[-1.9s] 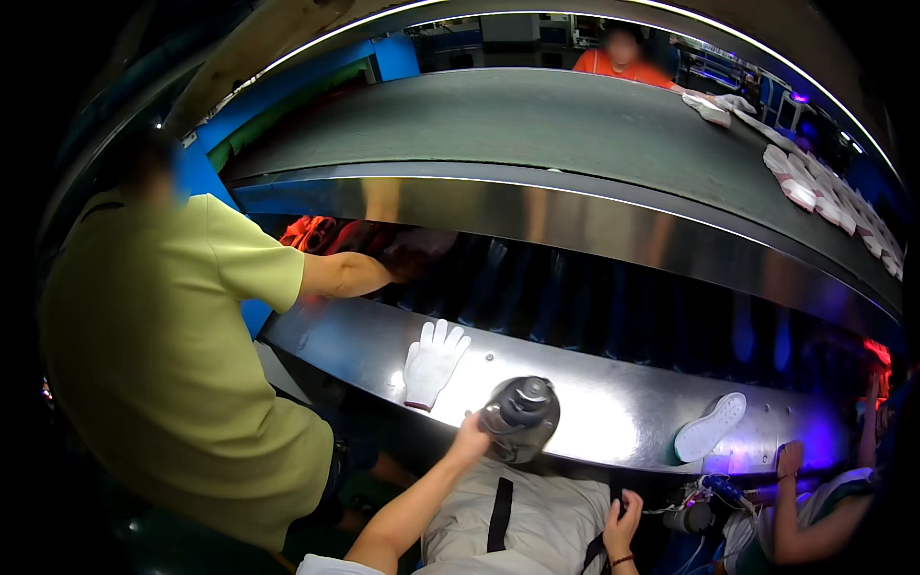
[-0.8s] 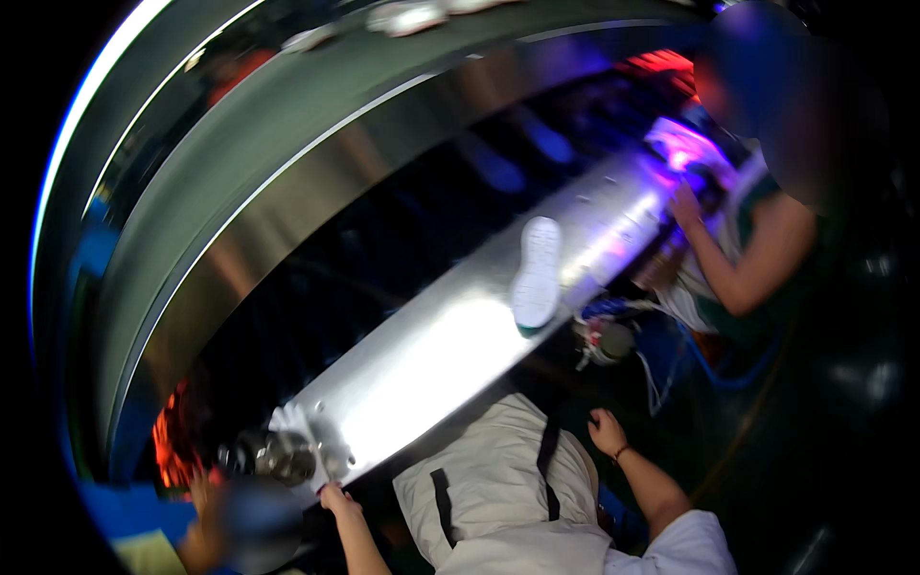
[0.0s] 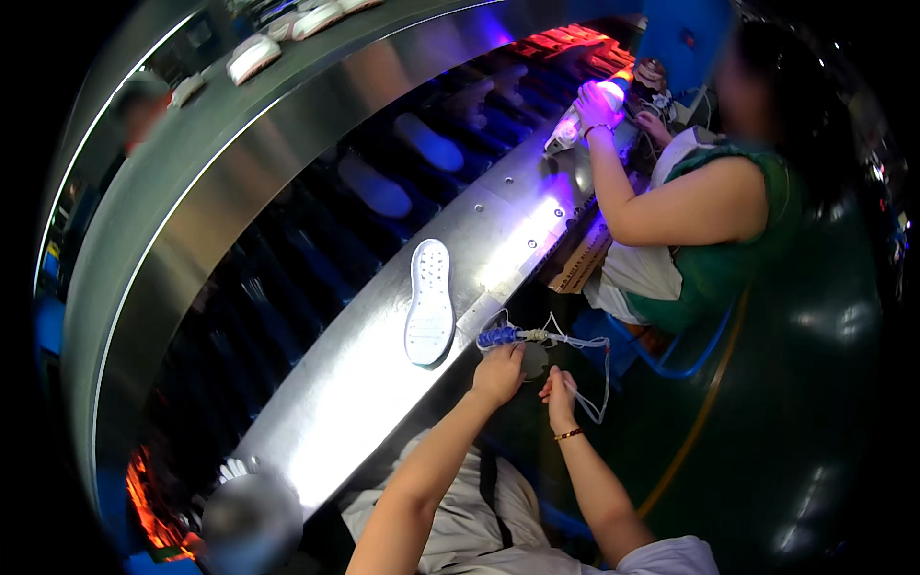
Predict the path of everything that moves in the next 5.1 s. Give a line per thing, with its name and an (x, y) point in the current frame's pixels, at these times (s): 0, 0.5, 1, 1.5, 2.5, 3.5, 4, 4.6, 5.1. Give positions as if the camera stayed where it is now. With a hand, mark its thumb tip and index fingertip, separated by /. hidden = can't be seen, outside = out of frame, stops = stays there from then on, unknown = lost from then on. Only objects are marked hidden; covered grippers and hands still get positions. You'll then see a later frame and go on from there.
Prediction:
white shoe sole with green trim: (428, 302) (428, 302) (428, 302) (428, 302) (428, 302) (430, 336) (363, 388) (345, 390) (348, 387)
black glue brush with tube: (552, 381) (564, 376) (538, 368) (541, 377) (596, 390) (569, 392) (381, 348) (355, 377) (381, 404)
round olive glue cup lid: (533, 358) (528, 359) (496, 357) (493, 358) (530, 363) stops
left hand: (521, 376)/(525, 347) (535, 378)/(516, 350) (500, 363)/(489, 356) (499, 363)/(483, 358) (542, 384)/(524, 349) (437, 392)/(445, 387) (388, 434)/(393, 427) (372, 431)/(378, 430) (372, 429)/(380, 427)
right hand: (554, 365)/(548, 381) (557, 364)/(554, 371) (524, 367)/(528, 361) (532, 378)/(532, 370) (592, 390)/(592, 380) (565, 395)/(566, 382) (368, 352)/(367, 343) (370, 398)/(359, 390) (382, 399)/(384, 395)

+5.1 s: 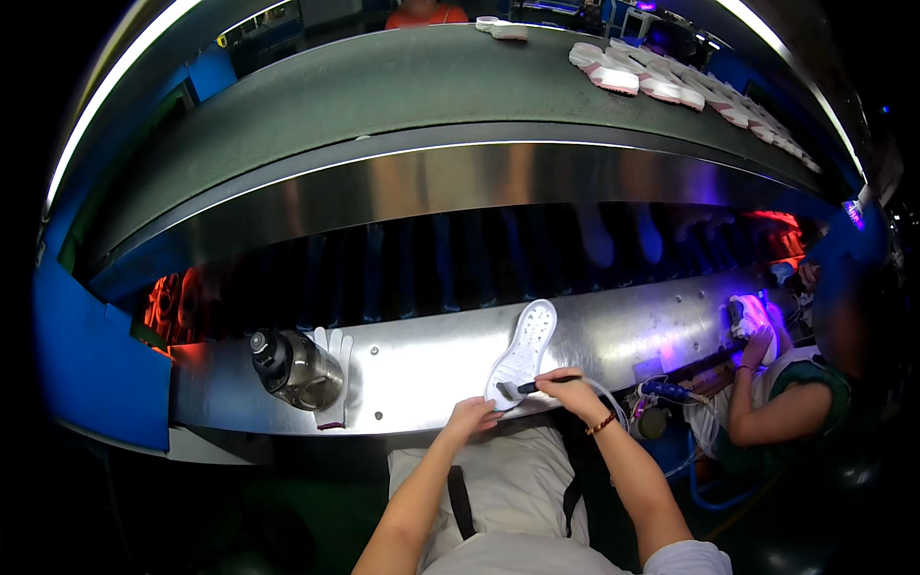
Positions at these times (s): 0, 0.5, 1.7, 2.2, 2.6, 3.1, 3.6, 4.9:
white shoe sole with green trim: (522, 355) (518, 356) (521, 356) (503, 353) (488, 351) (507, 356) (517, 354) (518, 356)
black glue brush with tube: (532, 387) (552, 350) (554, 379) (542, 374) (542, 377) (556, 379) (542, 382) (547, 396)
left hand: (493, 402)/(496, 405) (491, 403)/(493, 404) (487, 404)/(491, 403) (450, 400)/(455, 401) (400, 408)/(408, 410) (457, 397)/(459, 400) (472, 397)/(473, 400) (468, 398)/(469, 402)
right hand: (540, 383)/(538, 381) (552, 356)/(550, 350) (570, 378)/(566, 376) (553, 371)/(549, 373) (554, 373)/(548, 374) (566, 375)/(562, 376) (553, 381)/(548, 377) (548, 407)/(543, 395)

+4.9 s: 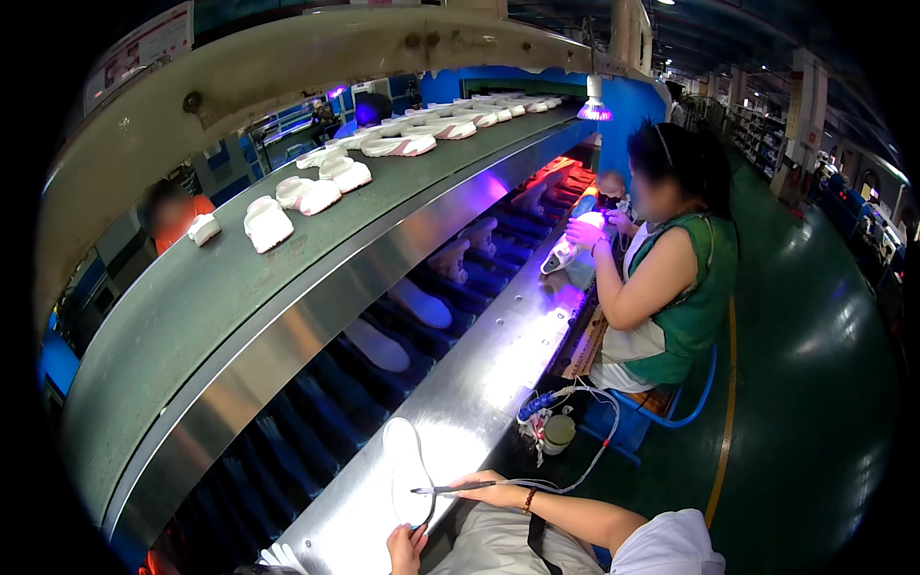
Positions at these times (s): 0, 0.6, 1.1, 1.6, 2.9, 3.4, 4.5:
black glue brush with tube: (451, 487) (455, 486) (459, 481) (446, 495) (447, 477) (456, 471) (440, 472)
left hand: (406, 528)/(410, 530) (409, 525)/(412, 526) (414, 522)/(417, 520) (410, 520)/(415, 519) (404, 506)/(411, 507) (412, 516)/(417, 515) (399, 513)/(404, 513)
right hand: (458, 495)/(450, 488) (463, 491)/(456, 485) (469, 481)/(466, 479) (469, 503)/(455, 495) (476, 484)/(459, 481) (468, 479)/(460, 467) (440, 466)/(438, 465)

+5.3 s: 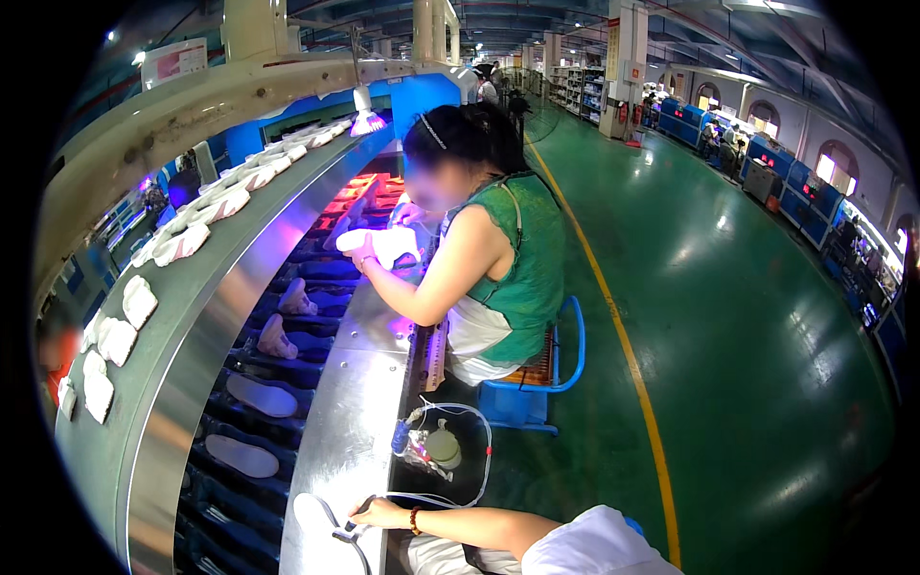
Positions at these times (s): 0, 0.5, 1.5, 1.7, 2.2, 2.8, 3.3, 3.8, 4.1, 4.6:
white shoe sole with green trim: (328, 536) (326, 537) (333, 538) (332, 540) (336, 532) (336, 526) (339, 526) stops
black glue brush with tube: (355, 517) (354, 516) (351, 506) (350, 511) (357, 502) (370, 474) (349, 513) (356, 503) (358, 498) (356, 482)
left hand: (349, 545)/(355, 545) (349, 547)/(354, 547) (348, 565)/(354, 564) (350, 570)/(356, 570) outside outside/(366, 573) stops
right hand: (352, 521)/(350, 517) (350, 520)/(348, 517) (351, 505)/(348, 504) (346, 505)/(345, 505) (357, 496)/(357, 496) (370, 471)/(369, 467) (370, 516)/(356, 517) (383, 506)/(368, 508) (385, 499)/(369, 502) (382, 485)/(367, 487)

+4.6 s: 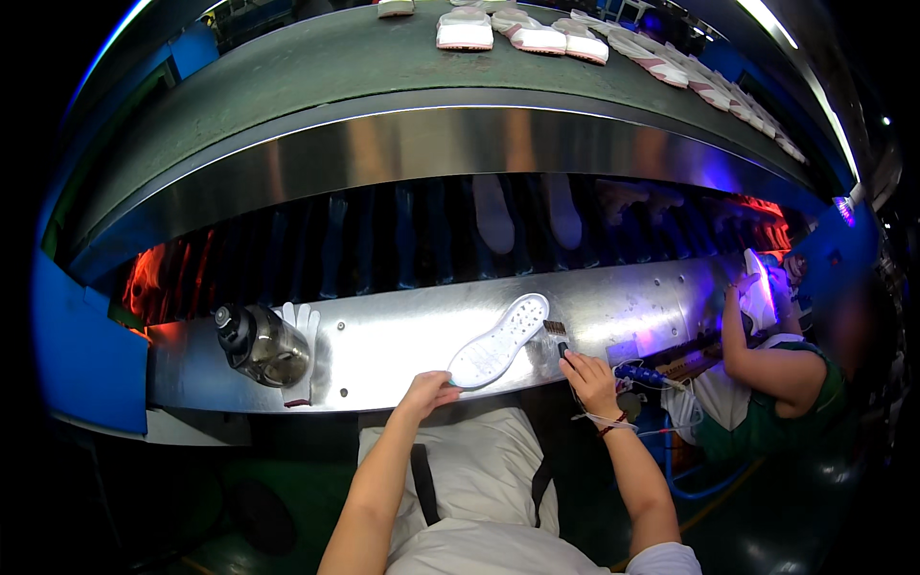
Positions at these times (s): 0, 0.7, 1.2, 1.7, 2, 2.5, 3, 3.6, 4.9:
white shoe sole with green trim: (499, 342) (498, 343) (499, 343) (497, 343) (498, 344) (501, 340) (587, 317) stops
black glue brush with tube: (565, 349) (549, 348) (577, 353) (545, 356) (553, 358) (599, 367) (619, 360) (586, 381) (558, 377)
white shoe sole with pink trim: (464, 29) (464, 29) (464, 29) (464, 29) (464, 29) (464, 29) (464, 29) (429, 37) (495, 54)
left hand: (449, 376)/(452, 378) (449, 374)/(451, 375) (451, 375)/(454, 378) (451, 374)/(453, 376) (452, 375)/(454, 377) (457, 374)/(460, 376) (553, 330)/(547, 338) (439, 75)/(416, 32) (497, 65)/(481, 67)
right hand: (572, 375)/(565, 362) (561, 374)/(553, 361) (581, 369)/(577, 355) (553, 358)/(551, 351) (561, 360)/(559, 351) (609, 371)/(608, 361) (631, 373)/(628, 358) (586, 408)/(586, 393) (559, 401)/(557, 390)

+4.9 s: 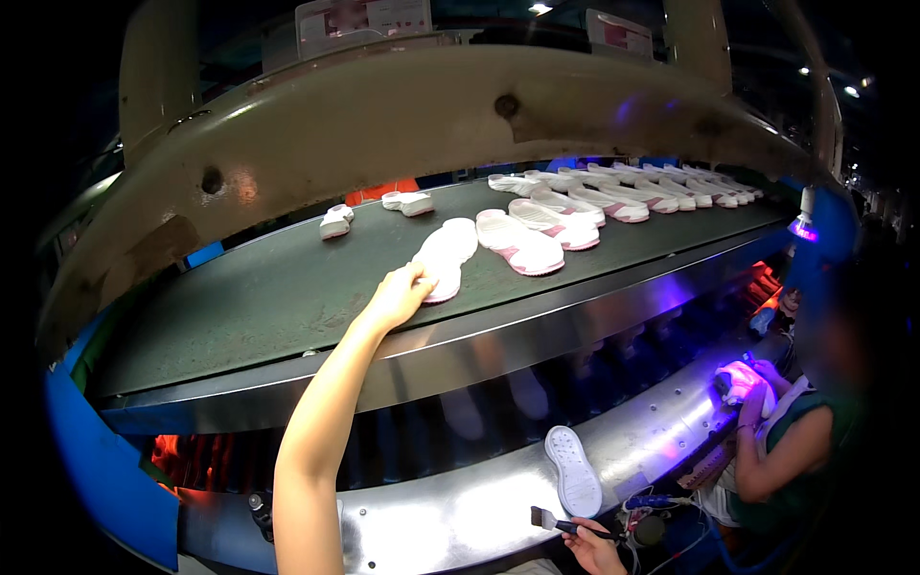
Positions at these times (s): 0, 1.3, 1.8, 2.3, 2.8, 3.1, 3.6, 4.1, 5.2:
black glue brush with tube: (568, 526) (554, 518) (515, 518) (500, 506) outside (491, 549) (506, 563) outside outside
white shoe sole with pink trim: (443, 259) (460, 548) (486, 551) (490, 547) (437, 547) (467, 562) (446, 552) (408, 538) (388, 502)
left hand: (436, 282)/(426, 285) (412, 540)/(461, 530) (437, 545)/(492, 530) (439, 542)/(493, 526) (392, 538)/(438, 523) (412, 545)/(471, 529) (388, 540)/(450, 519) (349, 538)/(417, 508) (361, 543)/(427, 503)
right hand: (573, 546)/(569, 537) (564, 520)/(562, 512) (518, 518)/(516, 511) (493, 508)/(494, 499) outside (480, 560)/(473, 549) outside/(491, 562) outside outside

